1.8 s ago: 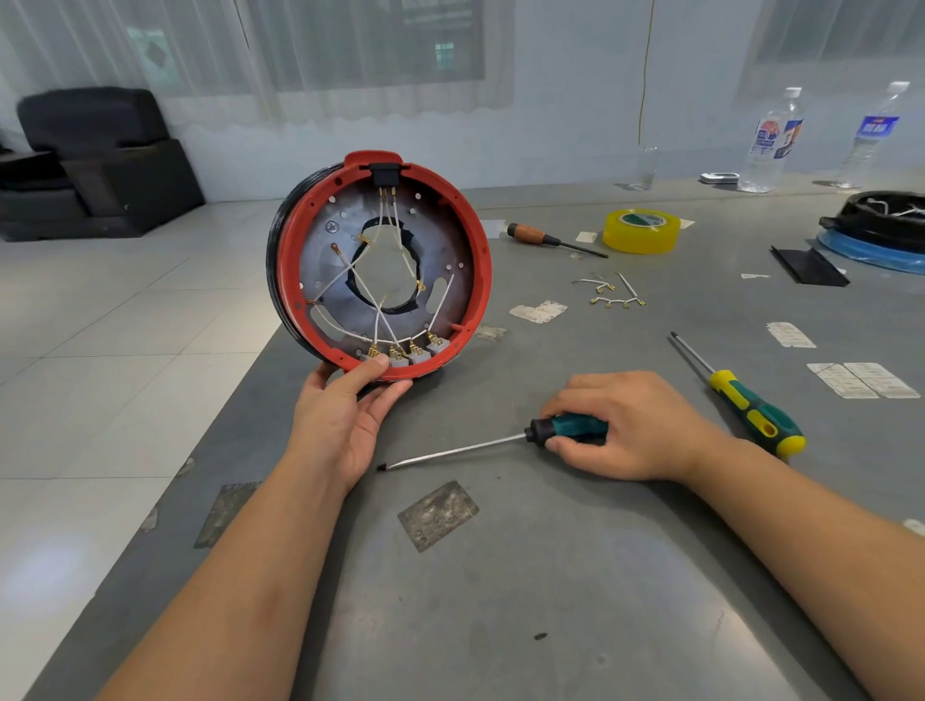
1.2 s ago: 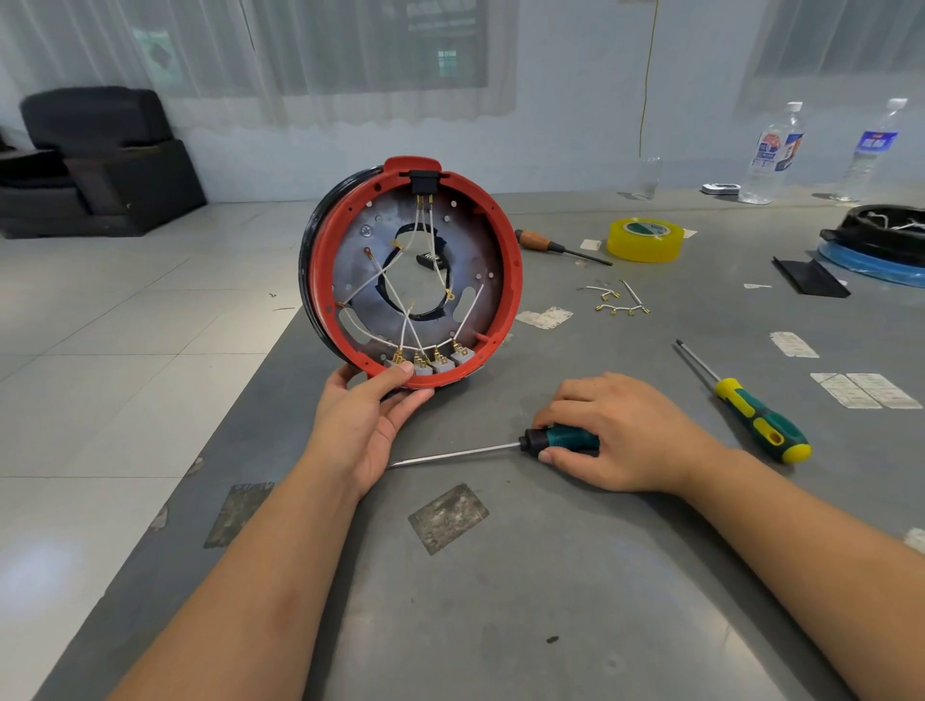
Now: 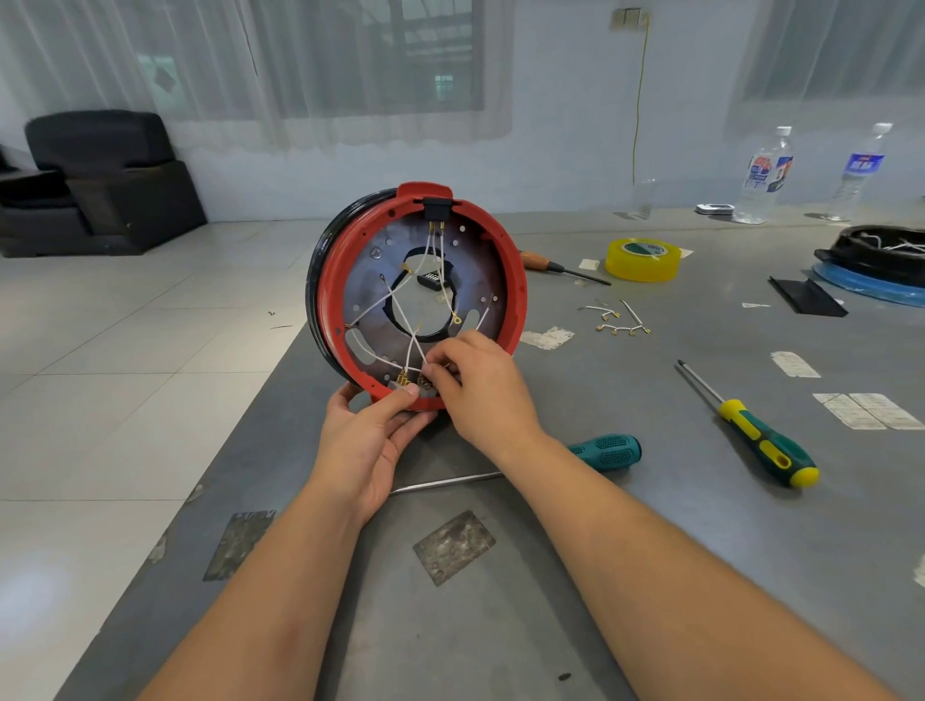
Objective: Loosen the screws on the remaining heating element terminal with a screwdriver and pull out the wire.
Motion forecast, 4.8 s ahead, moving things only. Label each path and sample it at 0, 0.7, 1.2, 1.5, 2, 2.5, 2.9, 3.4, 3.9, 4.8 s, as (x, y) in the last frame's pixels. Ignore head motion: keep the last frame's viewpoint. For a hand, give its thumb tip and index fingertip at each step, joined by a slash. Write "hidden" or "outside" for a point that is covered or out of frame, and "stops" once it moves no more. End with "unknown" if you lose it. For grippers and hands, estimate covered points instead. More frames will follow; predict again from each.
red and black round cooker housing: (418, 296) (399, 296) (397, 295) (396, 297) (394, 295) (403, 292) (416, 288) (409, 298) (402, 296) (410, 292)
teal-handled screwdriver: (569, 460) (569, 460) (569, 460) (569, 460) (569, 460) (569, 460) (569, 460) (569, 460) (569, 460) (581, 394)
white wire with brass terminal: (403, 317) (477, 305) (562, 309) (560, 315) (558, 313) (563, 319) stops
left hand: (417, 389)/(381, 370) (406, 383)/(373, 371) (404, 380)/(369, 367) (403, 382)/(370, 367) (402, 381)/(371, 367) (407, 382)/(391, 371) (408, 375)/(416, 370) (410, 398)/(407, 383) (408, 393)/(397, 378) (405, 384)/(391, 370)
right hand: (433, 367)/(431, 367) (502, 352)/(498, 358) (578, 334)/(580, 334) (573, 330)/(582, 326) (567, 336)/(580, 340) (472, 335)/(476, 345) (489, 344)/(487, 339) (490, 342)/(486, 320) (538, 419)/(532, 413) (582, 406)/(572, 386)

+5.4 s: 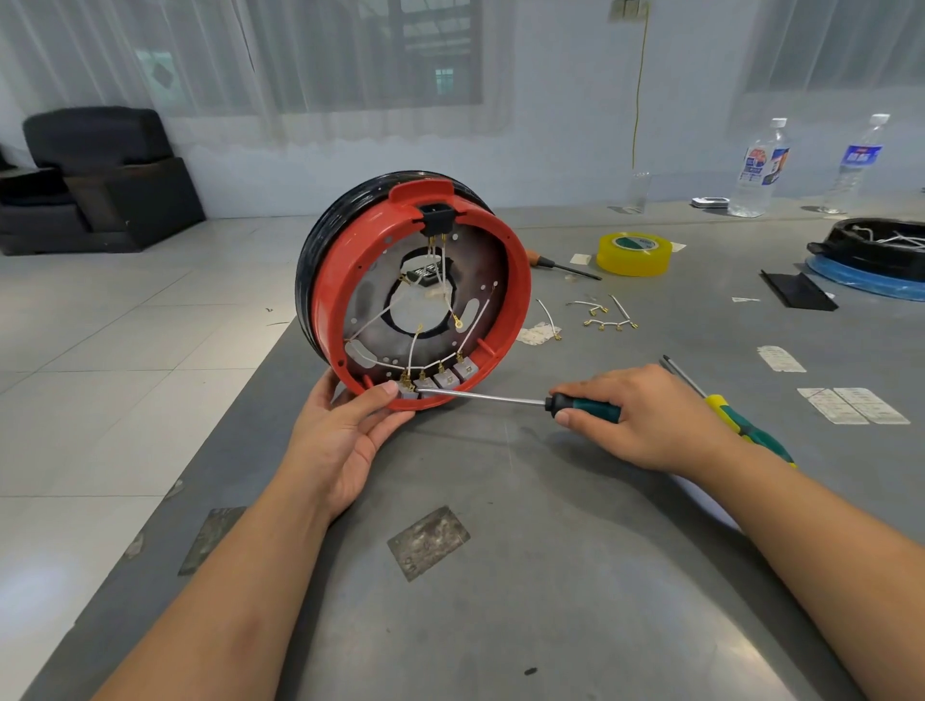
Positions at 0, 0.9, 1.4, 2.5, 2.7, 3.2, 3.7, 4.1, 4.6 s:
red and black round cooker housing: (415, 290) (362, 290) (356, 290) (375, 278) (394, 286) (402, 292) (404, 294) (407, 295) (396, 294)
teal-handled screwdriver: (555, 405) (530, 420) (527, 420) (521, 453) (499, 466) stops
short white wire with brass terminal: (412, 350) (412, 350) (412, 350) (412, 350) (412, 350) (412, 350) (387, 351) (399, 347) (408, 350)
left hand: (396, 390)/(375, 360) (384, 391)/(366, 373) (381, 390)/(364, 376) (388, 379)/(375, 365) (399, 384)/(384, 373) (404, 388)/(388, 375) (407, 392)/(386, 371) (407, 393)/(382, 371) (398, 384)/(375, 369)
right hand: (560, 408)/(550, 383) (536, 427)/(533, 421) (533, 424)/(525, 416) (525, 458)/(522, 439) (503, 473)/(502, 451) (470, 405)/(469, 402) (400, 372)/(413, 377) (407, 368)/(413, 377) (429, 365)/(428, 367)

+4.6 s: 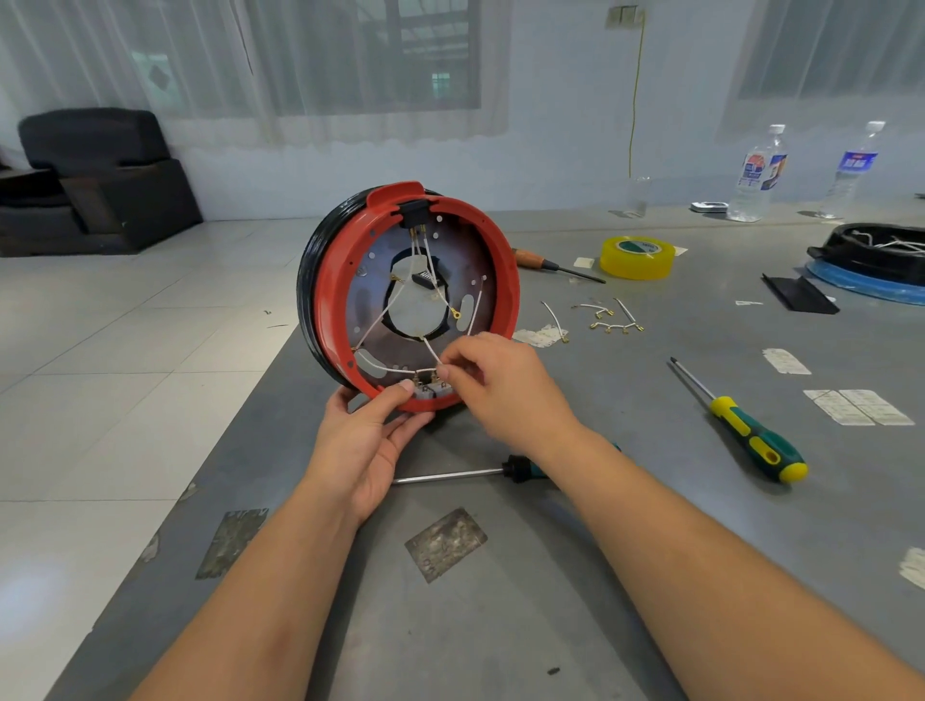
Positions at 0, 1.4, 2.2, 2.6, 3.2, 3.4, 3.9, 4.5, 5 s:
red and black round cooker housing: (409, 296) (396, 294) (401, 294) (431, 294) (440, 280) (430, 276) (414, 284) (420, 295) (395, 295)
teal-handled screwdriver: (515, 468) (515, 468) (515, 468) (515, 468) (515, 468) (515, 468) (515, 468) (508, 468) (530, 443)
short white wire with brass terminal: (431, 351) (566, 320) stops
left hand: (412, 385)/(387, 371) (407, 376)/(383, 366) (404, 379)/(392, 370) (406, 374)/(399, 361) (418, 371)/(387, 338) (426, 375)/(376, 327) (420, 383)/(381, 349) (421, 383)/(375, 359) (403, 382)/(346, 359)
right hand: (444, 366)/(442, 368) (588, 331)/(574, 329) (575, 319)/(568, 313) (511, 337)/(511, 322) (516, 355)/(520, 332) (504, 357)/(513, 336) (481, 365)/(484, 350) (512, 489)/(508, 456) (536, 446)/(525, 431)

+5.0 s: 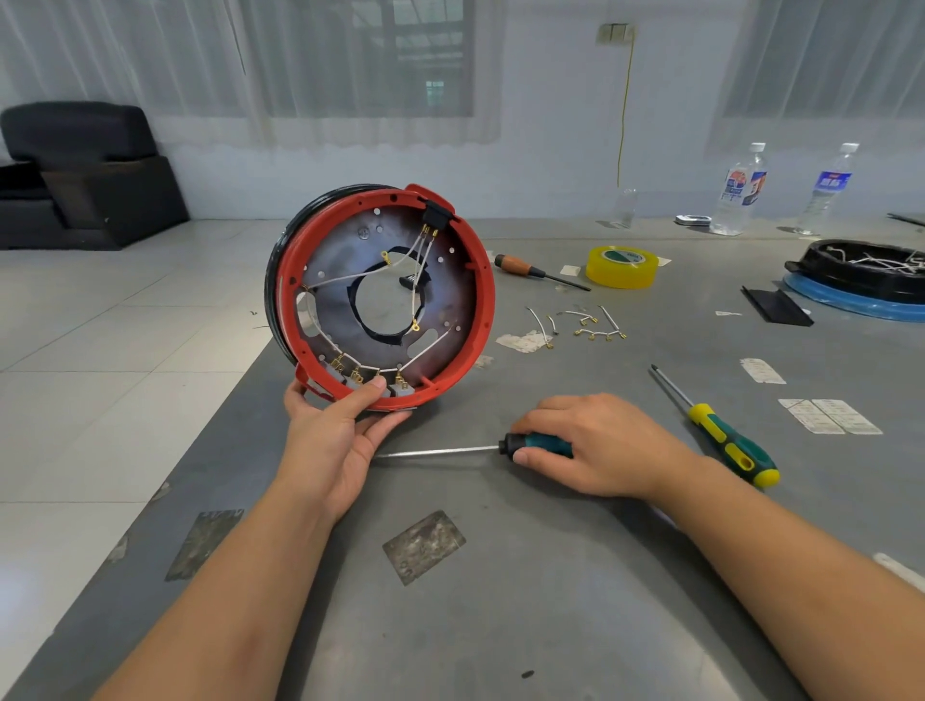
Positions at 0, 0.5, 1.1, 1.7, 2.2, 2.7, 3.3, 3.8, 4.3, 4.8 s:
red and black round cooker housing: (380, 296) (377, 298) (404, 298) (381, 296) (361, 294) (353, 295) (370, 298) (380, 301) stops
teal-handled screwdriver: (510, 447) (541, 404) (543, 409) (525, 420) (511, 428) (502, 430) (517, 418) (518, 421) (519, 407) (515, 397)
left hand: (385, 384)/(329, 360) (379, 390)/(322, 361) (389, 399)/(334, 353) (378, 392)/(328, 353) (370, 389)/(311, 359) (369, 387)/(312, 365) (363, 372)/(323, 364) (367, 390)/(356, 377) stops
right hand: (516, 449)/(507, 435) (548, 415)/(537, 393) (549, 415)/(539, 392) (528, 428)/(523, 408) (515, 438)/(515, 425) (506, 441)/(508, 429) (521, 424)/(516, 416) (522, 427)/(513, 408) (523, 408)/(518, 398) (518, 394)/(509, 385)

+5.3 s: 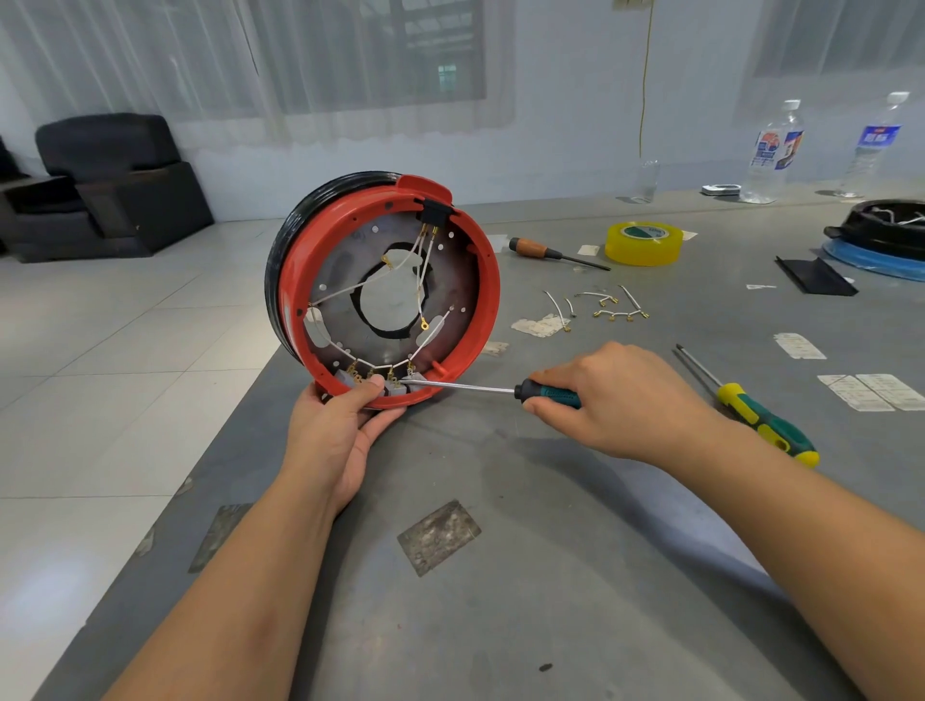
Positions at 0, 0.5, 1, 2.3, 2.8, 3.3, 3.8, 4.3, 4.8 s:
teal-handled screwdriver: (525, 392) (521, 409) (516, 418) (510, 417) (512, 416) (516, 411) (521, 404) (517, 389) (516, 380)
left hand: (380, 383)/(366, 371) (374, 380)/(366, 373) (373, 376)/(365, 369) (378, 373)/(366, 373) (370, 369)/(367, 374) (358, 358)/(348, 363) (350, 380)/(351, 375) (353, 389)/(341, 363) (355, 389)/(338, 355)
right hand: (527, 391)/(527, 382) (522, 417)/(525, 402) (520, 424)/(525, 414) (513, 424)/(517, 410) (515, 421)/(514, 406) (520, 417)/(515, 397) (525, 406)/(518, 392) (520, 386)/(503, 373) (513, 378)/(512, 373)

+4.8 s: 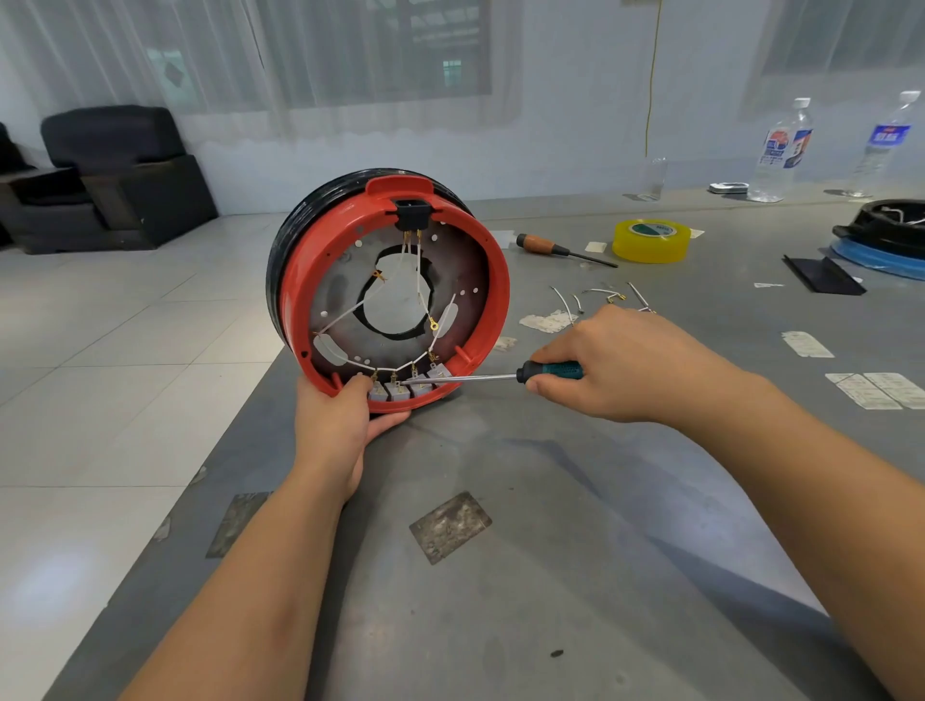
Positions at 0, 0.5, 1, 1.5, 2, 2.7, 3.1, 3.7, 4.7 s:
red and black round cooker housing: (389, 290) (386, 290) (371, 287) (356, 286) (345, 284) (366, 285) (380, 283) (379, 283) (359, 282)
teal-handled screwdriver: (528, 374) (529, 404) (518, 426) (508, 431) (495, 432) (517, 417) (514, 414) (506, 399) (487, 436)
left hand: (366, 382)/(350, 348) (364, 383)/(351, 354) (360, 385)/(353, 361) (355, 388)/(352, 365) (355, 384)/(354, 372) (356, 388)/(352, 367) (361, 389)/(351, 361) (362, 389)/(348, 356) (355, 393)/(343, 363)
right hand: (526, 372)/(523, 367) (532, 411)/(529, 392) (521, 438)/(532, 425) (516, 443)/(523, 429) (493, 445)/(506, 432) (522, 416)/(521, 425) (517, 412)/(513, 408) (508, 402)/(511, 395) (489, 449)/(494, 429)

